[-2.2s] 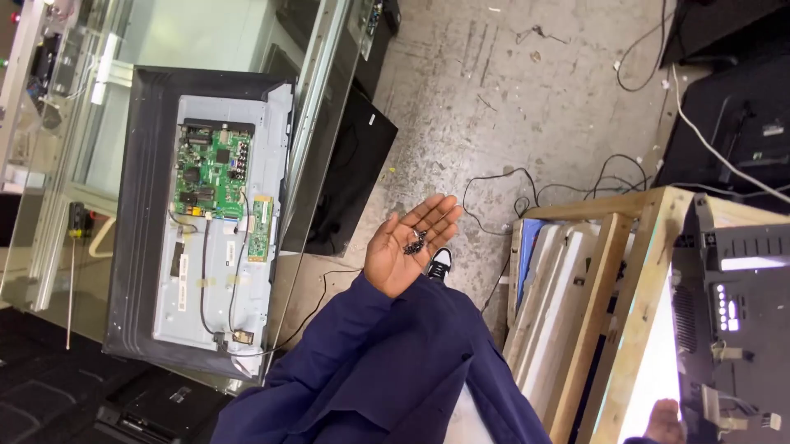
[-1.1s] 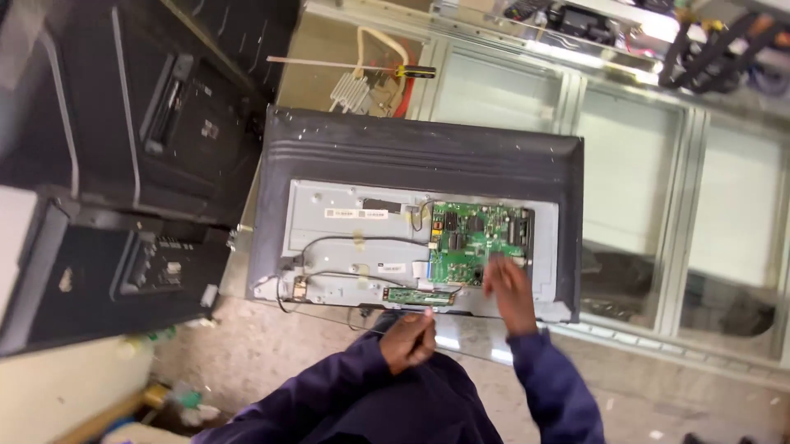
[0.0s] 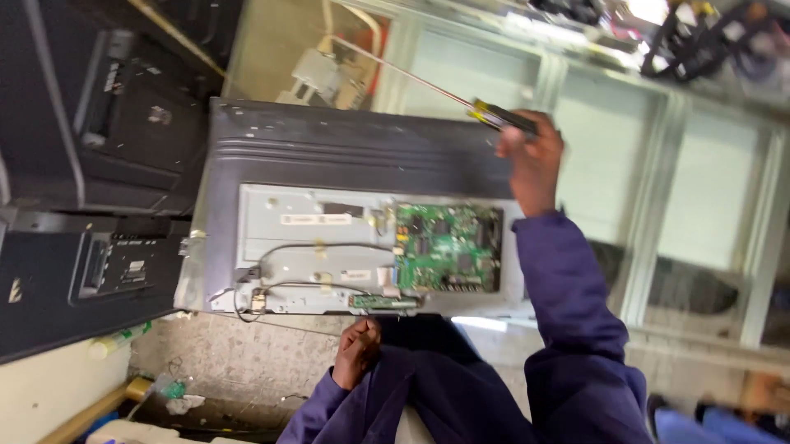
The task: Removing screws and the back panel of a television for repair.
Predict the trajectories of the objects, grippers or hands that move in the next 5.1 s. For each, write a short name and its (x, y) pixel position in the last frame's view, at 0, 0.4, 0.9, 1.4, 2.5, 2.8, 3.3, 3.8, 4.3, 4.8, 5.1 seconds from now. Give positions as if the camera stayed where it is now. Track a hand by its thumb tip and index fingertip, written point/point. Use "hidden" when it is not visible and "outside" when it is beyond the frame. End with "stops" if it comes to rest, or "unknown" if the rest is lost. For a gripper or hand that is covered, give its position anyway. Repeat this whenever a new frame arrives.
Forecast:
long screwdriver with black and yellow handle: (454, 97) outside outside outside (613, 396) (623, 360) (621, 301) (567, 109) (400, 26) (367, 20) (344, 26)
left hand: (378, 336)/(369, 344) (474, 372)/(475, 370) (528, 403)/(527, 401) (476, 372)/(475, 370) (413, 347)/(413, 342) (418, 324)/(418, 319) (423, 300)/(420, 283) (393, 285)/(402, 293) (372, 280)/(381, 286) (364, 271)/(373, 282) (365, 270)/(375, 281)
right hand: (503, 132)/(508, 123) outside outside outside (607, 383)/(611, 367) (607, 348)/(598, 342) (594, 297)/(607, 295) (511, 114)/(542, 106) (371, 58)/(378, 46) (347, 57)/(348, 47) (326, 59)/(333, 57)

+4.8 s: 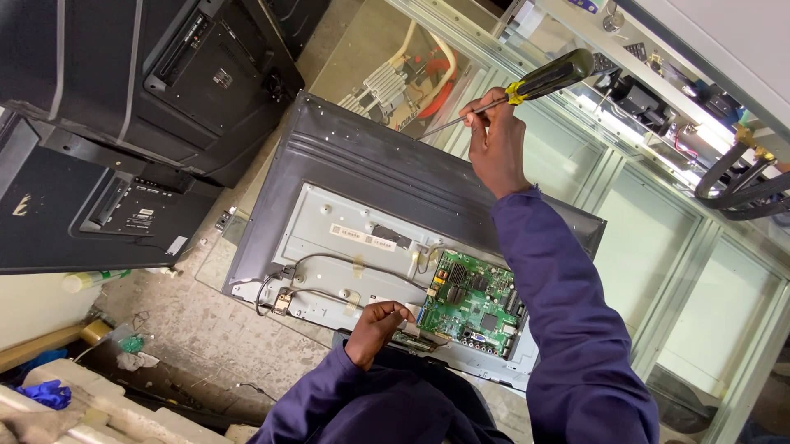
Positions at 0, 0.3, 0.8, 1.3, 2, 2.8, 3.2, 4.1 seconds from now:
long screwdriver with black and yellow handle: (512, 95) (485, 91) (471, 81) (480, 93) (460, 95) (452, 101) (445, 100) (554, 169)
left hand: (407, 309)/(413, 323) (408, 308)/(414, 321) (416, 218)/(410, 225) (440, 122)/(424, 133) (448, 122)/(425, 132) (437, 124)/(432, 128) (436, 123)/(422, 131) (424, 274)/(466, 250)
right hand: (473, 116)/(481, 109) (453, 111)/(461, 112) (425, 94)/(458, 119) (446, 100)/(479, 117) (465, 93)/(513, 77) (460, 114)/(477, 68) (451, 100)/(475, 67) (543, 162)/(546, 159)

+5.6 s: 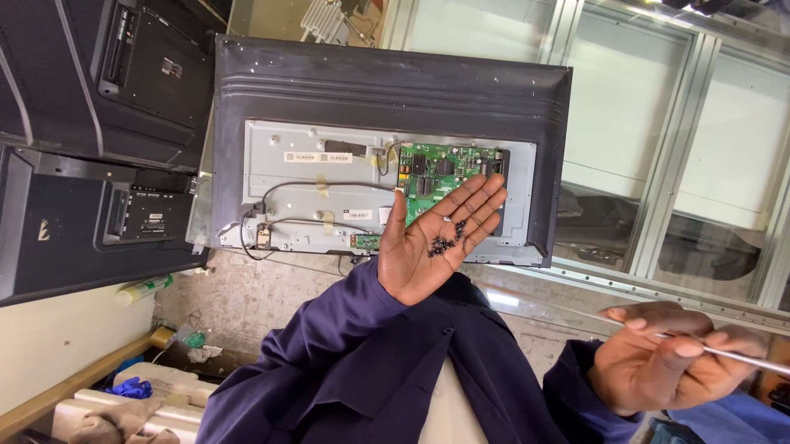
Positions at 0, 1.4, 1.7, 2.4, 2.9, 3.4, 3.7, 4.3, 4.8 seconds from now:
long screwdriver with black and yellow handle: (716, 352) (705, 335) (709, 332) (692, 287) (676, 229) (768, 98) outside outside outside
left hand: (399, 190)/(485, 177) (473, 250)/(487, 246) (471, 245)/(486, 245) (472, 220)/(486, 219) (466, 206)/(477, 206) (446, 199)/(461, 200) (420, 191)/(422, 217) (415, 187)/(405, 210) (416, 186)/(409, 207)
right hand: (680, 339)/(706, 332) (673, 320)/(695, 320) (667, 317)/(689, 317) (644, 267)/(663, 272) (620, 217)/(633, 225) (649, 88)/(659, 89) (659, 17)/(676, 16) (632, 20)/(642, 17) (617, 17)/(616, 25)

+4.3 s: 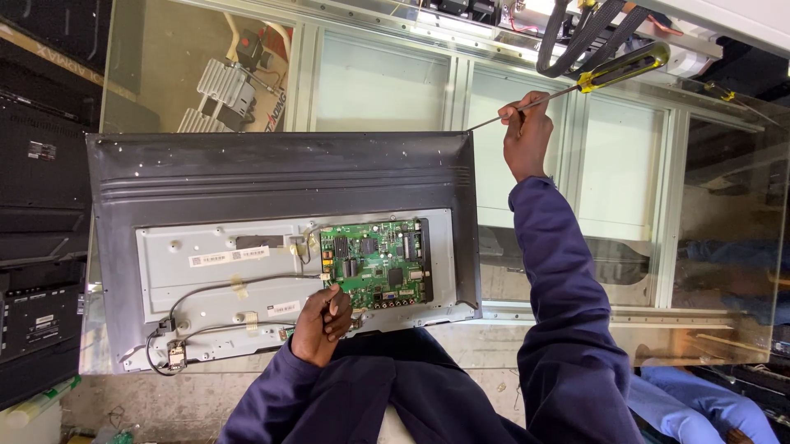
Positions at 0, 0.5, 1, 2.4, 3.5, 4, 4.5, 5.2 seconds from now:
long screwdriver with black and yellow handle: (578, 86) (562, 79) (558, 77) (571, 84) (571, 91) (567, 89) (564, 89) (577, 85)
right hand: (513, 107)/(520, 107) (500, 104)/(501, 109) (500, 100)/(503, 108) (584, 60)/(589, 62) (625, 39)/(619, 42) (636, 43)/(602, 57) (627, 46)/(596, 56) (636, 36)/(614, 34)

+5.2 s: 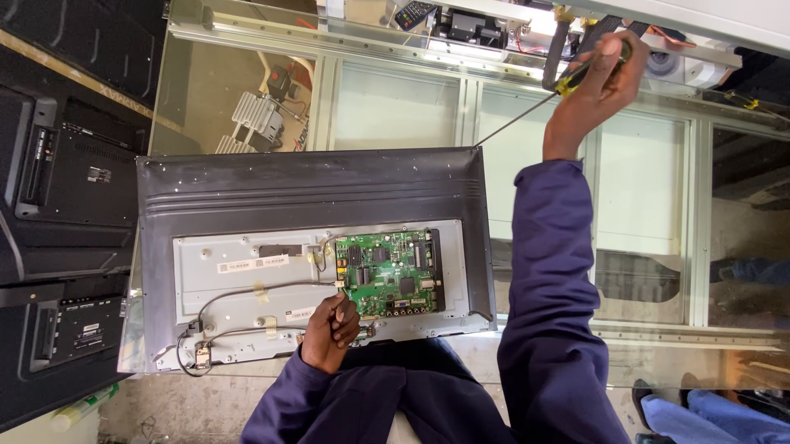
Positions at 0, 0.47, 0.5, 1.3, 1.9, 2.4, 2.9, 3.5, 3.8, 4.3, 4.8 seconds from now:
long screwdriver with black and yellow handle: (558, 91) (555, 90) (557, 92) (579, 144) (578, 398) (558, 421) (546, 442) (561, 430) (569, 418) (568, 396) (567, 383)
handful of small black screws: hidden hidden hidden (349, 345) (354, 366) (347, 383) (346, 393) (341, 398) hidden hidden hidden
left hand: (343, 295)/(338, 318) (343, 297)/(338, 321) (343, 298)/(338, 321) (318, 317)/(366, 283) (301, 340)/(377, 300) (287, 356)/(369, 314) (289, 366)/(372, 324) (339, 362)/(377, 360) (360, 361)/(376, 353) (356, 338)/(365, 343) (356, 334)/(366, 334)
right hand: (606, 44)/(589, 44) (603, 47)/(574, 58) (609, 48)/(583, 54) (568, 141)/(564, 144) (576, 395)/(603, 393) (552, 421)/(580, 418) (532, 439)/(561, 439) (548, 430)/(579, 427) (557, 419)/(584, 414) (551, 395)/(578, 389) (545, 381)/(574, 374)

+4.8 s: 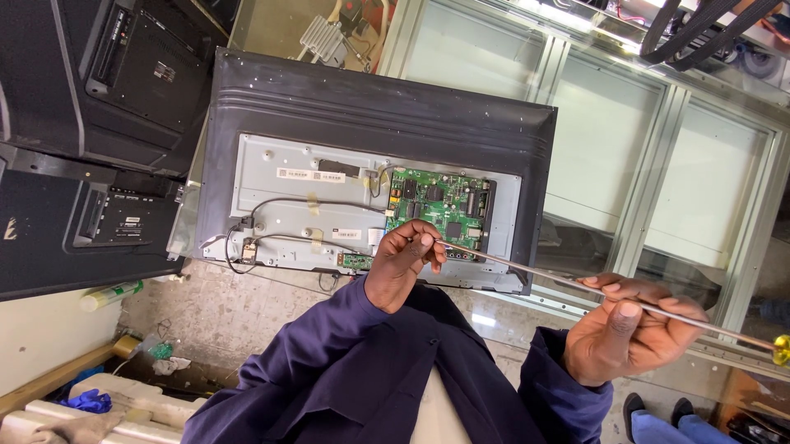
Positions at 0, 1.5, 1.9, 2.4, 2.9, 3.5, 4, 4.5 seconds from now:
long screwdriver with black and yellow handle: (654, 310) (580, 34) (563, 22) (528, 21) (540, 2) outside outside outside
left hand: (429, 238)/(437, 242) (381, 240)/(387, 241) (378, 234)/(383, 232) stops
right hand: (630, 304)/(662, 303) (525, 56)/(537, 48) (514, 47)/(523, 38) (484, 31)/(500, 48) outside outside outside outside

